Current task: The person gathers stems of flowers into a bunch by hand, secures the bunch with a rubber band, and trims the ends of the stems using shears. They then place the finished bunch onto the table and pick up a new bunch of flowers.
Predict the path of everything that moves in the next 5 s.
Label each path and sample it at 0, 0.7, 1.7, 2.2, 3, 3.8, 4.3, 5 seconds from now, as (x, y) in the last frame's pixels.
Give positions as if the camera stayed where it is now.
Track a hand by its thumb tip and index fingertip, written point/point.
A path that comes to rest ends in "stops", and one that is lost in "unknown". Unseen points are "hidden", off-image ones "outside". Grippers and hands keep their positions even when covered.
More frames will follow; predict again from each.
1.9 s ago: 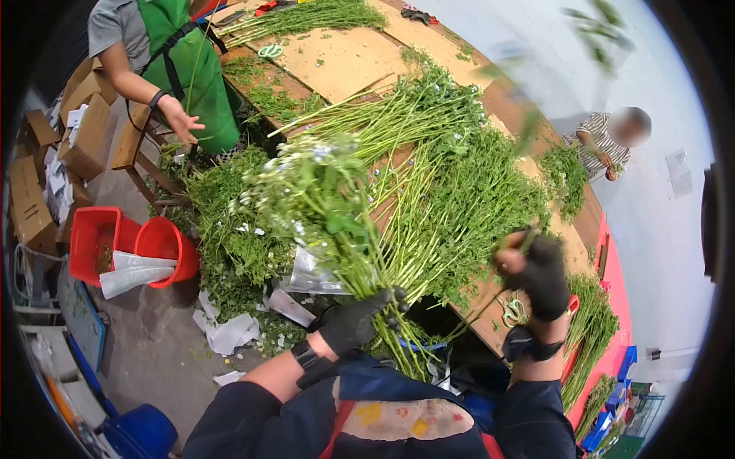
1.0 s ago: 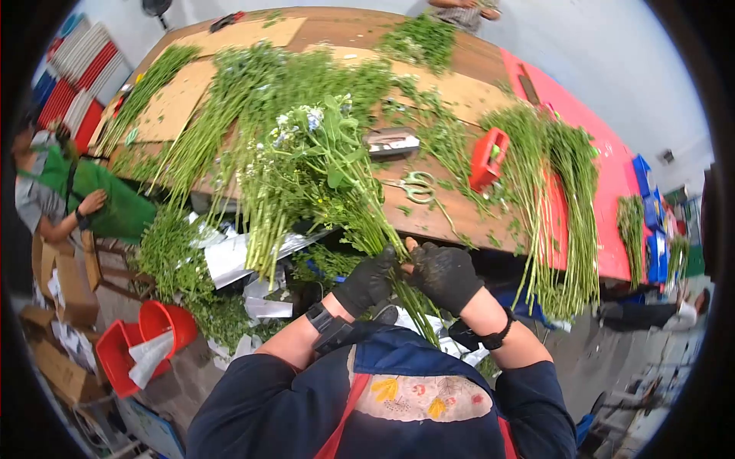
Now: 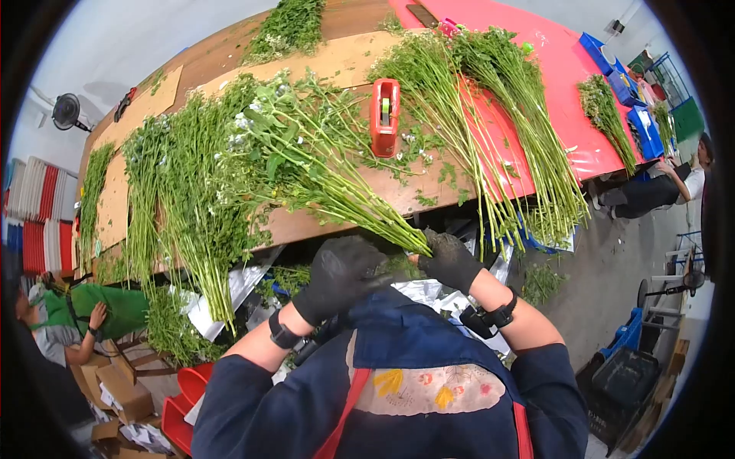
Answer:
bunch of blue and white flowers: (322, 178) (337, 152) (378, 140) (393, 149) (386, 161) (531, 290) (563, 236) (518, 159)
left hand: (381, 279)/(386, 245) (339, 162)/(331, 152) (387, 152)/(379, 154) (388, 159)/(371, 155) (390, 180)/(376, 170) (526, 309)/(526, 289) (570, 326)/(580, 312) (542, 171)/(547, 175)
right hand: (413, 260)/(415, 242) (530, 259)/(538, 240) (391, 162)/(392, 158) (391, 143)/(391, 142) (420, 158)/(405, 171) (538, 330)/(533, 319) (571, 298)/(580, 285) (557, 135)/(559, 130)

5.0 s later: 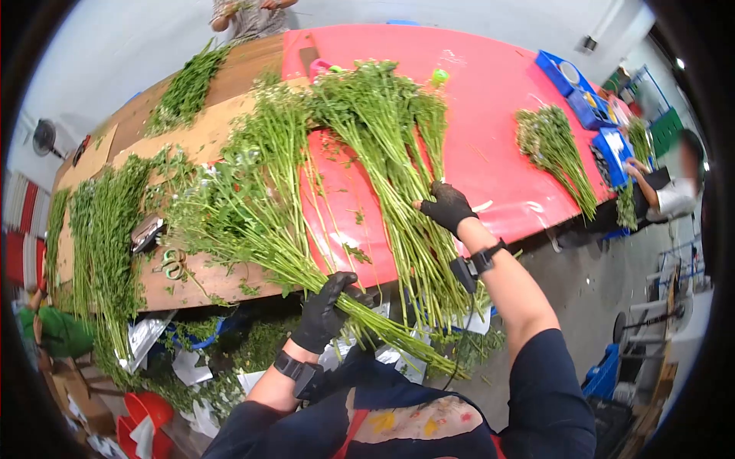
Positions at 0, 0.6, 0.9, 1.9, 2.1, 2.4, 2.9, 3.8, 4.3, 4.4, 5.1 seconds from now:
bunch of blue and white flowers: (287, 266) (248, 256) (268, 244) (383, 315) (359, 318) (323, 310) (308, 288) (395, 299) (421, 309) (418, 310) (413, 329)
thick leafy flower bunch: (390, 178) (373, 165) (409, 155) (371, 280) hidden hidden hidden hidden hidden hidden hidden
taped bunch of small white flowers: hidden hidden hidden (427, 181) (427, 181) (427, 181) (428, 168) (670, 273) (435, 296) hidden hidden
left hand: (335, 278)/(352, 280) (288, 268)/(302, 264) (320, 264)/(335, 249) (450, 344)/(453, 315) (413, 335)/(420, 324) (377, 321)/(384, 314) (344, 304)/(357, 297) (432, 319)/(439, 309) (456, 339)/(467, 326) (456, 344)/(465, 329) (460, 359)/(467, 345)
right hand: (418, 205)/(432, 192) (375, 194)/(386, 179) (425, 211)/(430, 188) (474, 348)/(470, 330) (458, 350)/(440, 334) (423, 207)/(424, 200) (425, 176)/(431, 170) (653, 294)/(665, 256) (492, 357)/(493, 335) (490, 360)/(489, 337) (487, 358)/(482, 338)

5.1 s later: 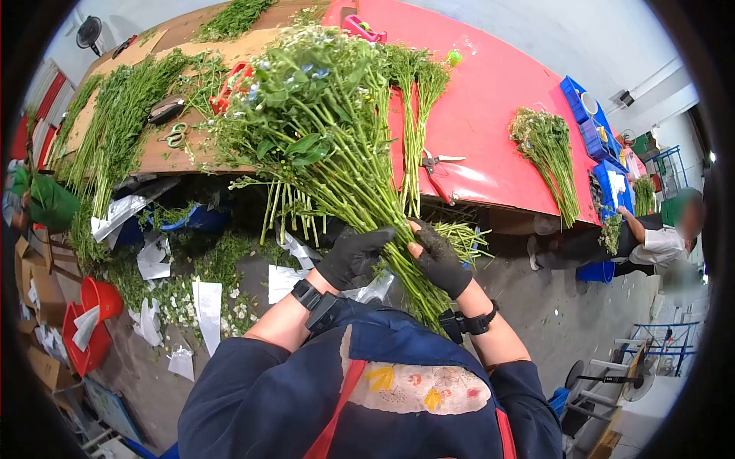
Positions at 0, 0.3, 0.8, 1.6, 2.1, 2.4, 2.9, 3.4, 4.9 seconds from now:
bunch of blue and white flowers: (345, 184) (331, 174) (278, 185) (281, 147) (415, 192) (478, 266) (399, 316) (283, 302) (218, 288)
bunch of leafy flowering stems: (409, 124) (409, 124) (409, 124) (455, 65) (446, 185) hidden hidden hidden hidden
left hand: (381, 235)/(392, 226) (365, 217)/(381, 218) (299, 199)/(316, 193) (307, 169)/(321, 166) (434, 251)/(445, 241) (480, 325)/(490, 312) (425, 360)/(428, 341) (319, 324)/(326, 311) (235, 294)/(239, 284)
right hand: (409, 249)/(408, 223) (387, 261)/(387, 232) (423, 135)/(424, 134) (454, 99)/(461, 90) (448, 281)/(454, 233) (511, 340)/(507, 303) (458, 397)/(467, 362) (398, 335)/(395, 302) (395, 180)/(402, 182)

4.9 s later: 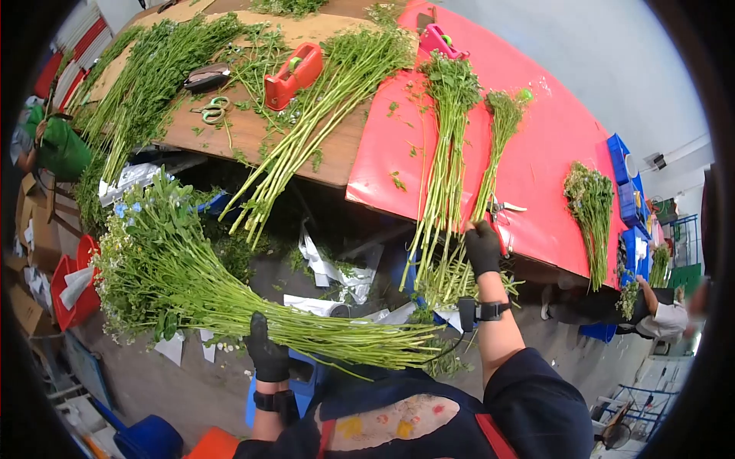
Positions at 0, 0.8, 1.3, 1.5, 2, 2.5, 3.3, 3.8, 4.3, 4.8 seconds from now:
bunch of blue and white flowers: (235, 310) (370, 380) (391, 341) (397, 316) (423, 270) (440, 263) (429, 259) (435, 274) (425, 284) (429, 290)
slim bunch of tiny daisies: (491, 170) (456, 206) stops
red-handled pruning shears: (497, 210) (495, 214) (558, 273) (592, 322) (534, 347) (505, 302) (503, 291) (496, 313) (503, 324) (493, 316)
left hand: (256, 321)/(261, 309) (383, 375)/(382, 361) (413, 333)/(407, 328) (426, 308)/(417, 305) (442, 254)/(432, 255) (444, 244)/(440, 247) (432, 240)/(429, 238) (427, 262)/(432, 257) (415, 273)/(423, 266) (419, 280)/(424, 274)
right hand: (466, 225)/(470, 227) (502, 242)/(513, 207) (562, 295)/(562, 288) (592, 341)/(591, 323) (533, 349)/(522, 341) (510, 302)/(504, 308) (509, 290)/(504, 295) (499, 315)/(494, 316) (506, 327)/(497, 332) (495, 328)/(491, 320)

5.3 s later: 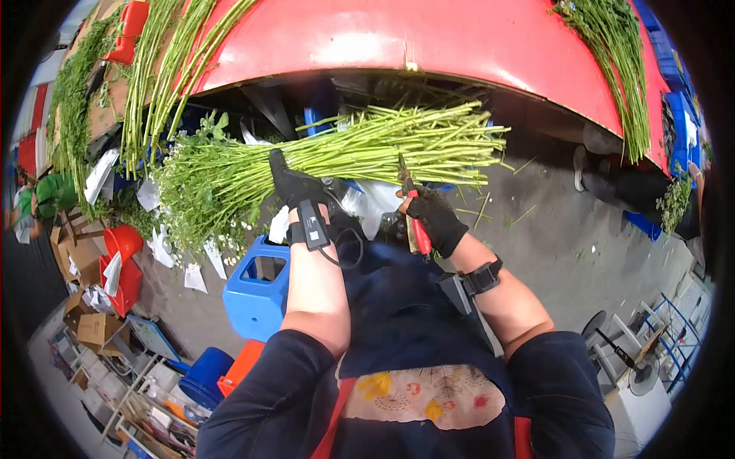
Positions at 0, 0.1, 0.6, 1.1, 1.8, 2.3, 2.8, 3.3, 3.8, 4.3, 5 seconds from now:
bunch of blue and white flowers: (299, 161) (298, 161) (295, 162) (295, 158) (298, 163) (293, 166) (294, 167) (296, 163) (290, 167) (286, 169) (269, 173)
red-handled pruning shears: (411, 199) (414, 201) (406, 202) (408, 211) (407, 206) (403, 206) (398, 205) (401, 204) (396, 187) (393, 192) (410, 209)
left hand: (274, 153)/(291, 141) (270, 154)/(289, 141) (267, 161)/(285, 144) (262, 158)/(279, 140) (261, 166)/(279, 148) (261, 167)/(280, 148) (260, 171)/(280, 151) (262, 165)/(281, 147) (264, 166)/(281, 149) (260, 163)/(276, 149) (230, 172)/(248, 150)
right hand: (402, 204)/(399, 199) (407, 213)/(404, 208) (394, 210)/(396, 214) (401, 224)/(401, 216) (398, 217)/(403, 212) (390, 213)/(392, 213) (385, 219)/(385, 196) (395, 214)/(393, 196) (388, 199)/(385, 177) (385, 205)/(385, 180) (400, 224)/(396, 178)

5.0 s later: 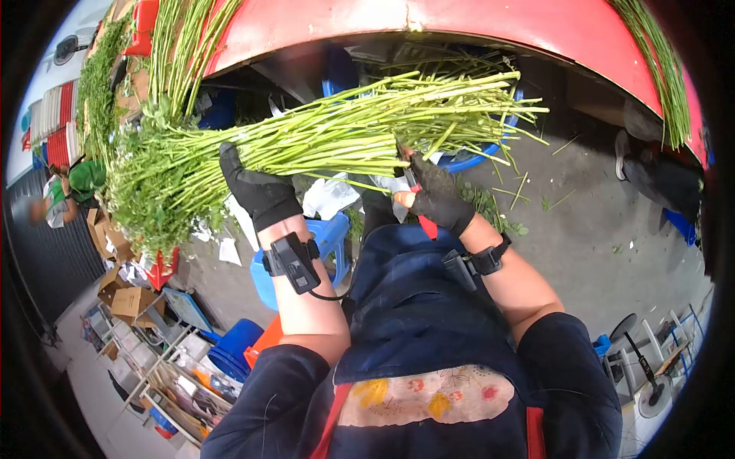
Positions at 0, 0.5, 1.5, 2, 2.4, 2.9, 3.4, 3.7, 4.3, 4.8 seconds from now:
bunch of blue and white flowers: (264, 147) (276, 77) (268, 69) (266, 67) (257, 66) (253, 65) (254, 65) (260, 64) (254, 61) (250, 63)
red-handled pruning shears: (412, 181) (414, 120) (400, 130) (402, 117) (399, 120) (400, 114) (395, 122) (400, 140) (389, 138) (399, 114)
left hand: (226, 148)/(243, 126) (254, 62)/(273, 50) (257, 56)/(280, 49) (259, 55)/(280, 51) (253, 43)/(270, 42) (255, 44)/(280, 44) (256, 47)/(281, 45) (273, 53)/(289, 43) (263, 51)/(285, 44) (257, 47)/(283, 44)
right hand: (399, 197)/(400, 148) (400, 129)/(405, 132) (390, 141)/(391, 128) (391, 123)/(390, 102) (387, 126)/(385, 118) (387, 118)/(390, 94) (386, 133)/(388, 117) (390, 145)/(387, 127) (374, 143)/(377, 121) (388, 127)/(390, 117)

